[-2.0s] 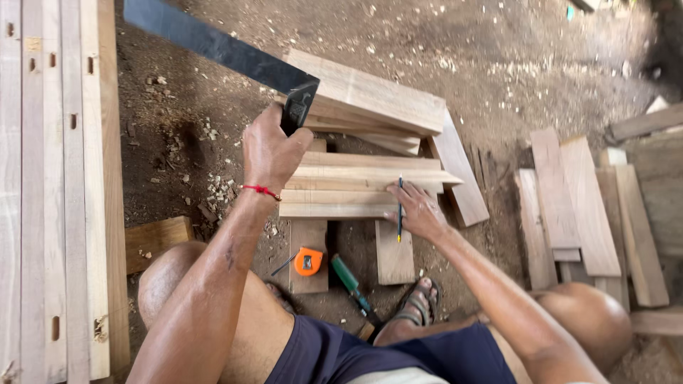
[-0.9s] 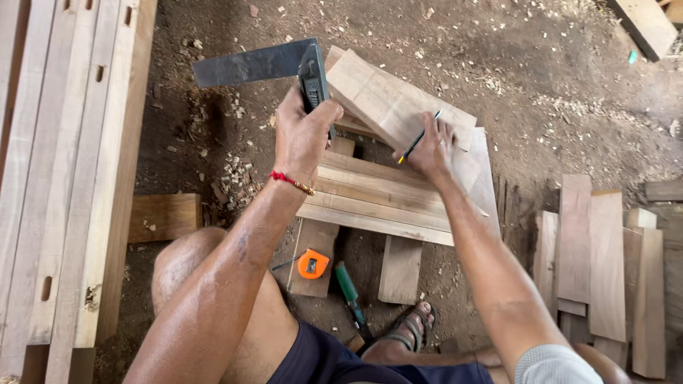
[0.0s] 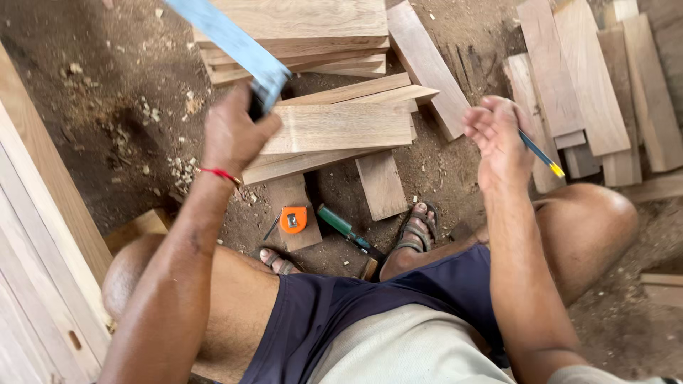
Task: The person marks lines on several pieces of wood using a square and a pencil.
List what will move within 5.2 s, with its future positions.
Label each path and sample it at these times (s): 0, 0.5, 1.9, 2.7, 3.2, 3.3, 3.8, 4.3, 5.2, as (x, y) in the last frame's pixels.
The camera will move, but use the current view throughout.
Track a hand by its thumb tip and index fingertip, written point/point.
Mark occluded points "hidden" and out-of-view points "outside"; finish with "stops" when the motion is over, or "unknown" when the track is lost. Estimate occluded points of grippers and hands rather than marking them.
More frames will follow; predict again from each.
metal try square: (248, 51) (347, 131) (359, 131) (359, 131) (362, 127) (362, 128) (362, 121) (288, 101) (257, 148)
pencil with yellow end: (536, 149) (513, 170) (423, 194) (398, 194) (391, 150) (395, 158) (418, 155) (272, 160) (152, 126)
left hand: (271, 113)/(258, 101) (337, 180)/(344, 154) (340, 189)/(362, 163) (339, 190)/(361, 163) (338, 188)/(363, 161) (338, 186)/(362, 159) (355, 161)/(358, 133) (275, 135)/(287, 122) (165, 106)/(185, 138)
right hand: (497, 104)/(480, 104) (506, 134)/(482, 132) (404, 182)/(405, 180) (385, 185)/(387, 171) (377, 145)/(378, 129) (381, 153)/(381, 139) (395, 169)/(395, 174) (313, 177)/(318, 183) (287, 199)/(287, 174)

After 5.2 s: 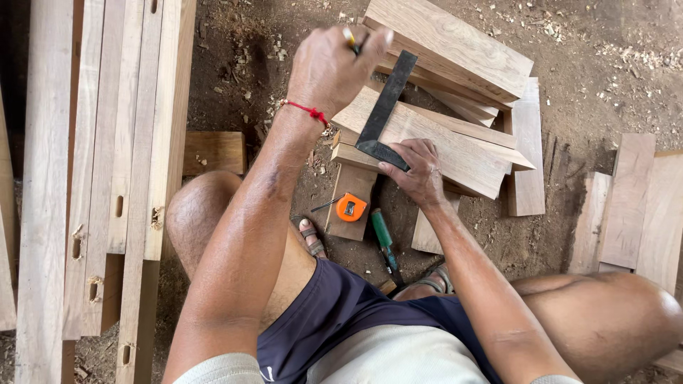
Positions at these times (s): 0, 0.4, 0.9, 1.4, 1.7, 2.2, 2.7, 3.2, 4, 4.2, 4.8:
metal try square: (382, 113) (375, 114) (376, 116) (376, 118) (377, 111) (378, 110) (384, 109) (381, 22) (350, 10) (357, 21) (430, 83)
pencil with yellow end: (352, 44) (367, 62) (374, 66) (380, 71) (367, 87) (364, 98) (354, 117) (367, 17) hidden hidden (411, 84)
pale pinkish wooden plank: (418, 139) (418, 139) (418, 139) (418, 139) (418, 139) (418, 139) (418, 139) (422, 141) (458, 124) (434, 129) (430, 141)
left hand: (381, 35)/(362, 69) (380, 53)/(371, 58) (382, 57)/(374, 58) (386, 65)/(377, 63) (378, 89)/(377, 77) (373, 100)/(375, 89) (354, 135)/(347, 146) (377, 43)/(371, 46) outside outside/(329, 8) (434, 111)/(423, 106)
right hand: (379, 169)/(390, 149) (375, 171)/(386, 151) (375, 170)/(387, 151) (376, 168)/(387, 149) (379, 165)/(390, 145) (388, 161)/(390, 146) (386, 157)/(395, 141) (382, 150)/(409, 98) (470, 121)/(470, 113) (453, 134)/(450, 136) (417, 144)/(427, 119)

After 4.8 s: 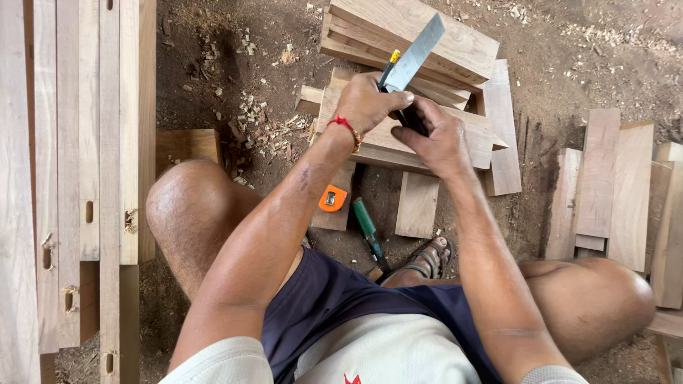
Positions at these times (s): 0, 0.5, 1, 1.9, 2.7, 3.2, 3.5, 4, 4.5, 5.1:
metal try square: (406, 69) (374, 120) (371, 118) (368, 119) (367, 117) (366, 117) (365, 116) (394, 127) (426, 133) (442, 142)
pencil with yellow end: (387, 71) (359, 69) (362, 56) (356, 49) (342, 86) (348, 112) (336, 133) (386, 145) (502, 200) (515, 216)
left hand: (412, 97)/(400, 93) (345, 8)/(361, 50) (350, 13)/(361, 45) (365, 22)/(368, 48) (359, 80)/(360, 74) (355, 113)/(357, 101) (344, 137)/(348, 131) (403, 140)/(410, 150) (408, 181)/(444, 154) (403, 190)/(441, 172)
right hand: (396, 131)/(404, 106) (381, 173)/(387, 151) (380, 172)/(384, 148) (378, 173)/(382, 150) (379, 171)/(384, 148) (377, 170)/(378, 147) (374, 170)/(378, 146) (391, 152)/(393, 138) (505, 191)/(479, 190) (507, 196)/(497, 194)

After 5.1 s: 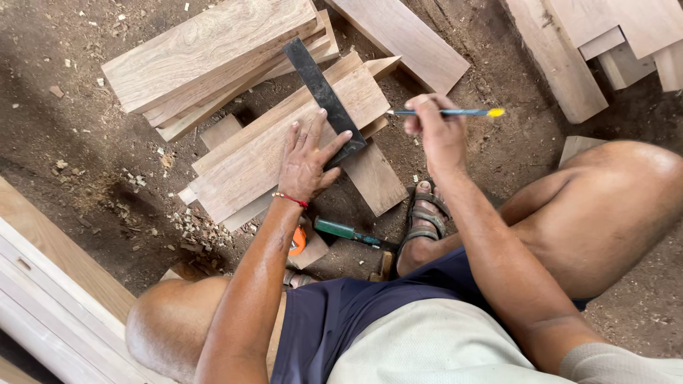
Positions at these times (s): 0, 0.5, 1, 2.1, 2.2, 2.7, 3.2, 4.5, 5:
metal try square: (329, 105) (329, 104) (327, 103) (330, 104) (328, 100) (102, 136) hidden (46, 125) (8, 230)
pencil with yellow end: (445, 112) (417, 140) (402, 144) (399, 143) (412, 143) (376, 124) (311, 128) (307, 123) (283, 110)
pale pinkish wooden plank: (288, 144) (288, 144) (288, 144) (288, 144) (288, 144) (292, 142) (310, 143) (311, 124) (185, 99)
left hand: (340, 172)/(351, 132) (342, 173)/(352, 133) (339, 173)/(350, 134) (336, 170)/(349, 133) (332, 161)/(346, 127) (148, 140)/(118, 134) unknown
right hand: (420, 102)/(411, 107) (397, 133)/(393, 131) (383, 138)/(380, 133) (378, 144)/(374, 141) (391, 140)/(388, 135) (351, 139)/(358, 111) (332, 173)/(292, 118) (330, 160)/(286, 112) (199, 166)/(149, 124)

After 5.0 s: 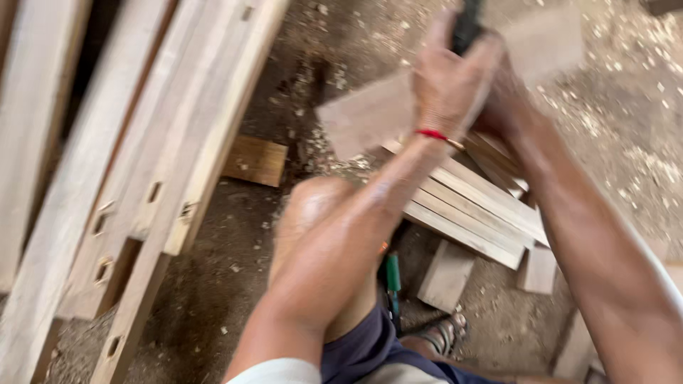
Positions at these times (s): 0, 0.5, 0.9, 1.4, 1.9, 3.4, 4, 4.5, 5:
metal try square: (466, 26) (451, 11) (439, 0) outside outside (515, 102) (525, 20) (489, 19) (494, 22)
pencil with yellow end: (492, 172) (500, 149) (524, 158) (512, 98) (513, 93) (496, 262) (473, 190) (493, 176) (490, 159)
pale pinkish wooden plank: (448, 83) (351, 52) stops
light grained wooden plank: (514, 106) (514, 106) (498, 91) (499, 94) (495, 99) (483, 198) (461, 197) (477, 169) (464, 156)
left hand: (496, 31)/(478, 15) (462, 13)/(450, 38) (472, 11)/(456, 19) (472, 6)/(460, 5) (471, 12)/(459, 13) (495, 139)/(492, 123) (527, 53)/(503, 36) (495, 46)/(475, 30) (488, 57)/(475, 33)
right hand: (446, 129)/(471, 79) (470, 156)/(494, 128) (497, 161)/(524, 142) (473, 114)/(519, 76) (477, 125)/(515, 75) (474, 263)/(496, 247) (438, 221)/(465, 185) (480, 170)/(475, 162) (475, 159)/(482, 149)

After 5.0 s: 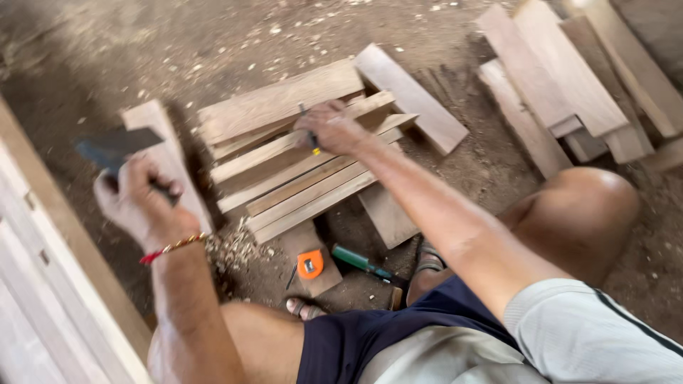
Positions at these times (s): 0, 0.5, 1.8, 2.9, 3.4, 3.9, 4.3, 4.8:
metal try square: (120, 149) (187, 130) (377, 139) (375, 137) (375, 139) (375, 140) (377, 142) (342, 156)
pencil with yellow end: (309, 129) (336, 153) (459, 167) (438, 171) (417, 166) (429, 174) (423, 161) (338, 211)
light grained wooden plank: (303, 141) (328, 153) (329, 173) stops
left hand: (150, 161)/(126, 162) (210, 144)/(188, 140) (376, 199)/(390, 166) (375, 197)/(389, 164) (374, 200)/(387, 166) (372, 199)/(385, 167) (380, 176)/(372, 153) (336, 185)/(343, 175)
right hand: (298, 144)/(300, 128) (325, 167)/(325, 145) (445, 160)/(440, 159) (426, 170)/(423, 163) (406, 167)/(404, 153) (416, 179)/(412, 171) (409, 179)/(413, 185) (346, 207)/(354, 188)

